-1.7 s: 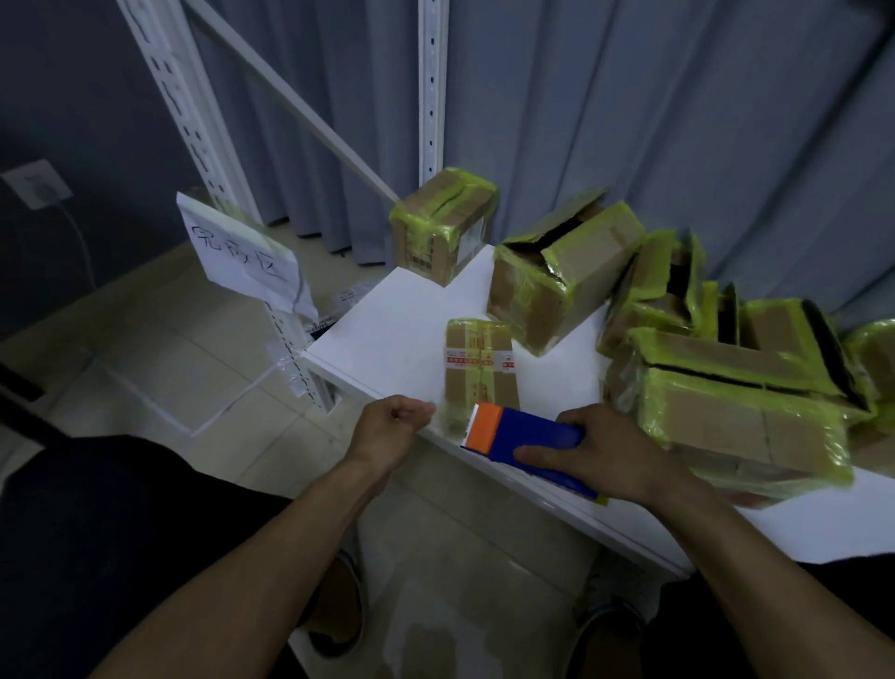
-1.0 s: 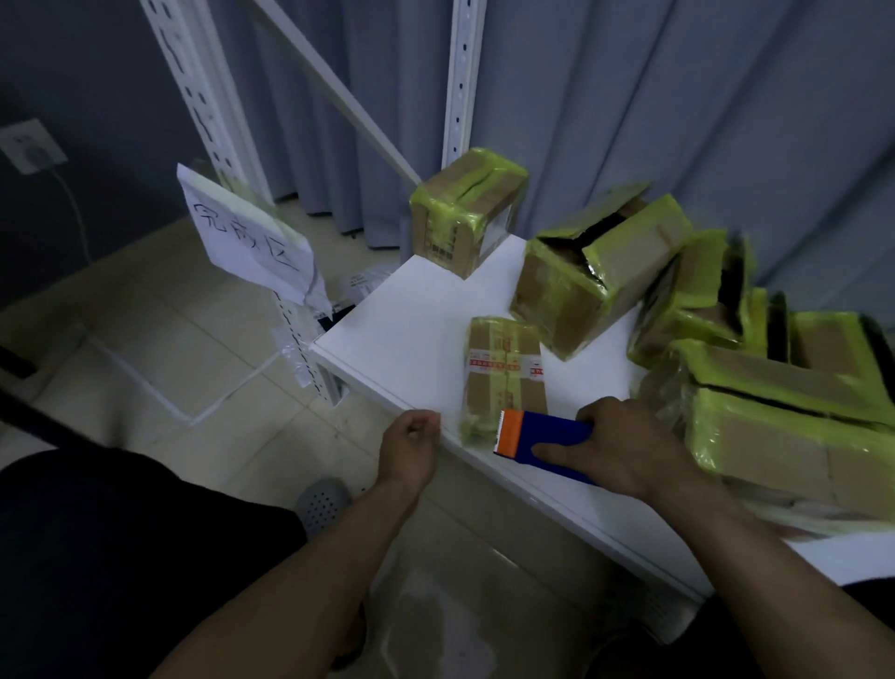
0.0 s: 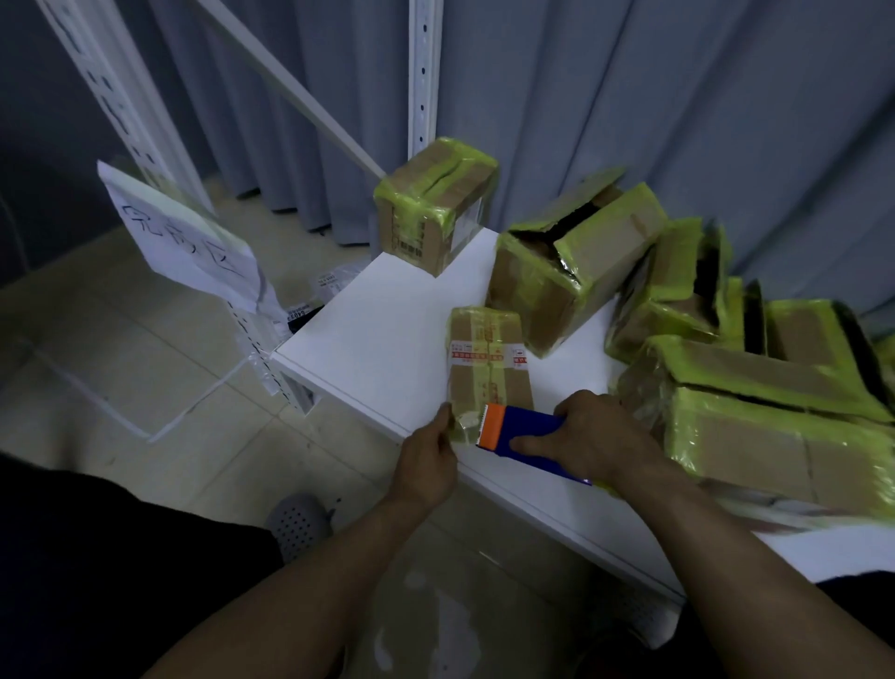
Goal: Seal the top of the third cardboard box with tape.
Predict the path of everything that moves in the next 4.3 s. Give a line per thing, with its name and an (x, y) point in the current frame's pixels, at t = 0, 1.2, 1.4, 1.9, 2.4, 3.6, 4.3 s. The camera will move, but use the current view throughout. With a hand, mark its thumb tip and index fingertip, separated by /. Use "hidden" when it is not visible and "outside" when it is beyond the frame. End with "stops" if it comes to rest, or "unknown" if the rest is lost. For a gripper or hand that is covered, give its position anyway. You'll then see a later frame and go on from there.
blue and orange tape dispenser: (538, 438) (540, 447) (543, 450) (564, 464) (551, 467) (531, 470) (504, 447)
small cardboard box with red and white label: (488, 370) (468, 381) (471, 380) (464, 385) (462, 385) (455, 384) (447, 383)
left hand: (455, 432)/(465, 401) (434, 460)/(459, 418) (459, 456)/(471, 417) (439, 442)/(458, 417) (454, 477)/(479, 432) (444, 459)/(456, 439) (442, 454)/(455, 437)
right hand: (509, 440)/(558, 440) (513, 456)/(555, 442) (514, 458)/(555, 444) (537, 472)/(582, 469) (521, 471)/(567, 465) (494, 465)/(552, 470) (483, 442)/(521, 430)

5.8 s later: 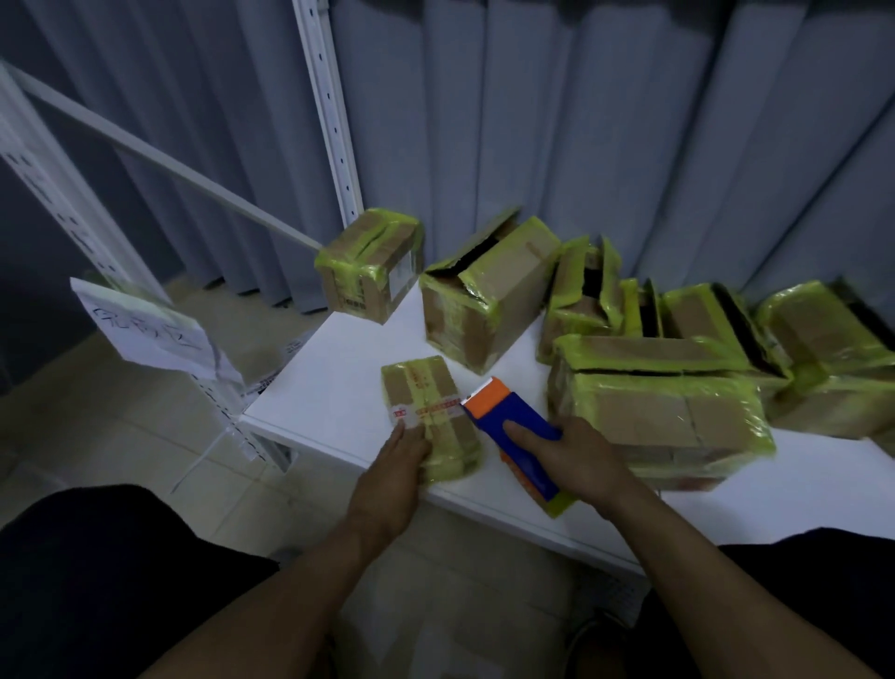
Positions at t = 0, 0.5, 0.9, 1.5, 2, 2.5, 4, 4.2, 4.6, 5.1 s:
blue and orange tape dispenser: (520, 440) (491, 488) (499, 497) (475, 503) (490, 488) (453, 481) (466, 481) (467, 480) (469, 480) (495, 481)
left hand: (435, 464)/(441, 442) (416, 430)/(433, 448) (423, 461)/(443, 463) (404, 472)/(416, 481) (352, 451)/(357, 449) (352, 473)/(353, 468) (393, 486)/(390, 458) (407, 491)/(406, 470) (395, 480)/(401, 472) (395, 481)/(405, 454)
right hand: (504, 425)/(520, 459) (489, 479)/(506, 500) (502, 498)/(506, 501) (479, 499)/(492, 517) (483, 486)/(518, 501) (425, 486)/(474, 476) (434, 483)/(482, 466) (437, 482)/(484, 471) (441, 486)/(483, 471) (468, 485)/(513, 468)

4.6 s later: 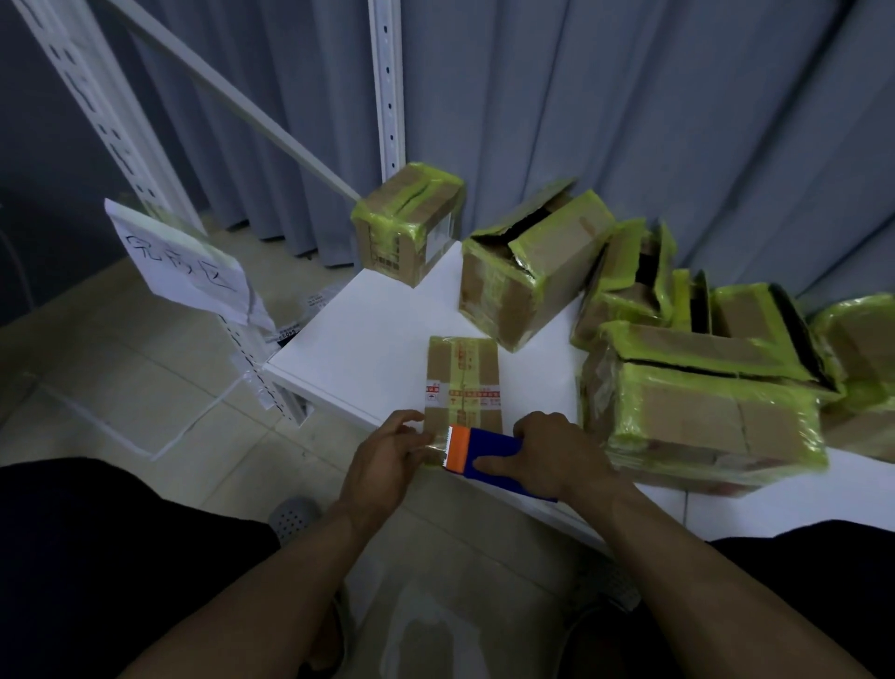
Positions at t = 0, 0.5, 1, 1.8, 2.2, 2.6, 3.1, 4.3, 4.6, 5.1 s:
blue and orange tape dispenser: (502, 459) (530, 464) (528, 462) (526, 468) (542, 474) (533, 474) (509, 466) (484, 367) (458, 322) (464, 296)
small cardboard box with red and white label: (463, 398) (460, 401) (459, 399) (450, 396) (449, 397) (449, 397) (447, 395) (372, 353) (348, 315) (361, 283)
left hand: (422, 449)/(428, 442) (423, 450)/(434, 424) (454, 452)/(459, 418) (447, 482)/(465, 436) (451, 446)/(456, 416) (454, 452)/(456, 426) (453, 451)/(459, 426) (386, 409)/(388, 378) (359, 355)/(355, 321) (379, 306)/(377, 278)
right hand: (474, 461)/(516, 451) (502, 464)/(549, 452) (498, 465)/(548, 456) (494, 468)/(547, 463) (516, 475)/(566, 481) (503, 475)/(555, 471) (488, 462)/(532, 457) (455, 350)/(501, 371) (433, 308)/(469, 327) (449, 275)/(465, 312)

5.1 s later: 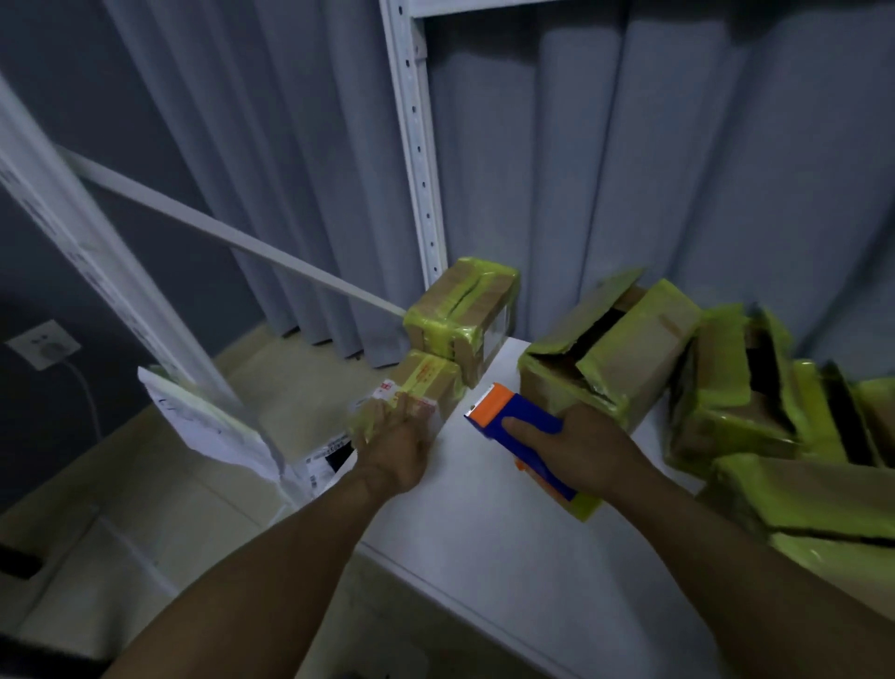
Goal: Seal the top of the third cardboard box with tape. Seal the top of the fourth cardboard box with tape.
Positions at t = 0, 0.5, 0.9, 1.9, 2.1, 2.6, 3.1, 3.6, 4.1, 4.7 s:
blue and orange tape dispenser: (529, 441) (737, 399) (750, 402) (699, 437) (674, 447) (596, 452) (546, 462) (536, 464) (536, 468) (525, 459)
long cardboard box with yellow tape: (607, 357) (598, 379) (591, 387) (532, 486) (514, 486) (554, 555) (567, 563) stops
left hand: (427, 436)/(423, 401) (585, 357)/(574, 338) (556, 349)/(570, 358) (505, 504)/(525, 459) (468, 505)/(494, 448) (477, 614)/(515, 499) (485, 614)/(463, 479) (406, 430)/(438, 443) (422, 442)/(444, 443) (413, 440)/(424, 456)
right hand: (508, 417)/(530, 458) (734, 360)/(728, 420) (751, 354)/(740, 413) (694, 382)/(709, 444) (674, 403)/(703, 464) (584, 419)/(609, 481) (533, 434)/(576, 480) (506, 427)/(562, 477) (511, 450)/(547, 479) (498, 439)/(559, 471)

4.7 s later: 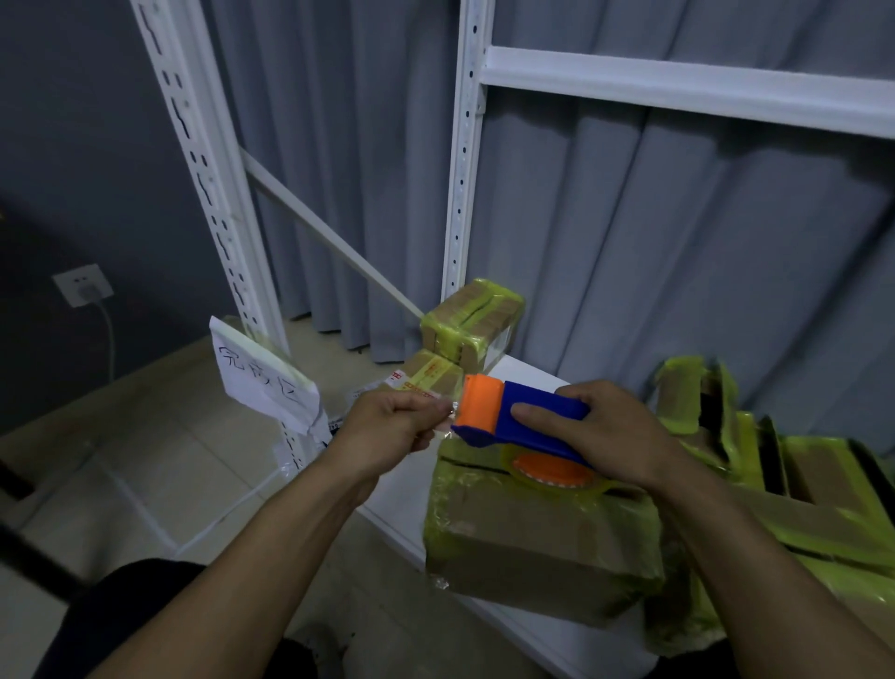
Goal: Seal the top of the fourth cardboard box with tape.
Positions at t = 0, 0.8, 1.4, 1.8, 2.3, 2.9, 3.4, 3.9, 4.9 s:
blue and orange tape dispenser: (531, 426) (531, 451) (523, 457) (523, 457) (530, 452) (563, 457) (534, 469) (505, 463) (546, 478)
long cardboard box with yellow tape: (540, 526) (540, 526) (540, 526) (540, 526) (543, 523) (540, 524) (511, 524) (482, 516) (480, 516)
left hand: (447, 404)/(452, 418) (402, 452)/(405, 460) (430, 478)/(438, 489) (434, 457)/(426, 456) (474, 495)/(446, 410) (464, 498)/(467, 439) (433, 468)/(440, 426) (453, 517)/(442, 430) (488, 554)/(469, 440)
right hand: (518, 405)/(552, 441) (491, 437)/(537, 427) (482, 442)/(534, 441) (487, 429)/(543, 446) (515, 431)/(533, 423) (569, 436)/(567, 447) (521, 441)/(568, 478) (498, 435)/(508, 454) (530, 453)/(557, 477)

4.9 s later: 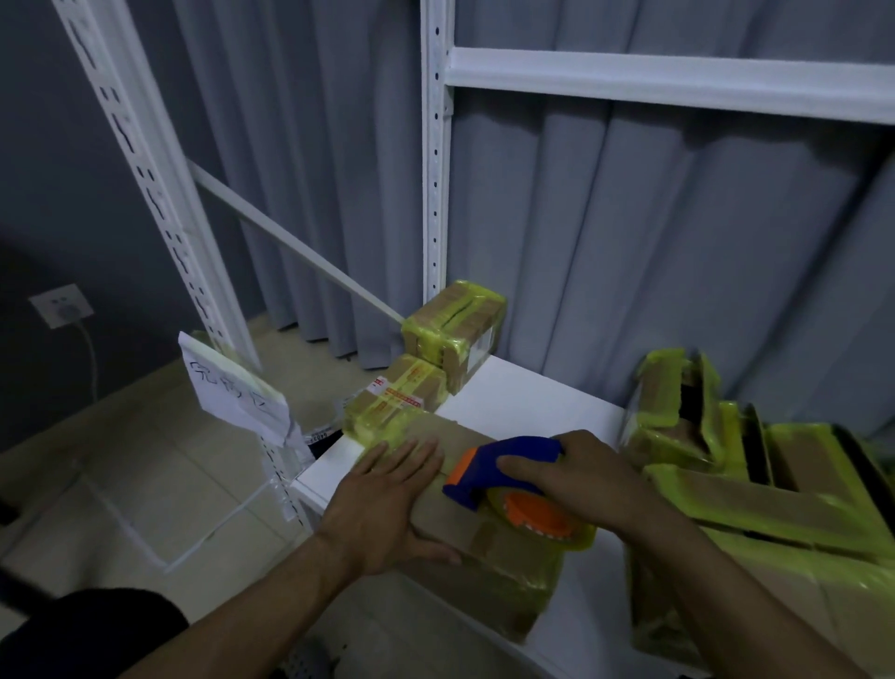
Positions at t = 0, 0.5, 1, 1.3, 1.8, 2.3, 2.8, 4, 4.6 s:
blue and orange tape dispenser: (516, 479) (563, 500) (546, 499) (551, 503) (595, 534) (603, 542) (666, 617) outside outside
long cardboard box with yellow tape: (457, 521) (461, 520) (447, 514) (450, 516) (455, 518) (463, 515) (478, 512) (498, 506) (498, 501)
left hand: (461, 559)/(443, 444) (466, 561)/(450, 453) (483, 568)/(474, 452) (490, 571)/(475, 453) (491, 573)/(477, 454) (537, 604)/(522, 477) (531, 609)/(535, 487) (536, 631)/(554, 509) (567, 555)/(558, 508)
right hand: (498, 454)/(527, 478) (543, 478)/(594, 509) (527, 471)/(568, 502) (532, 474)/(565, 503) (580, 508)/(619, 537) (601, 514)/(614, 547) (661, 589)/(666, 622) outside (599, 652)/outside

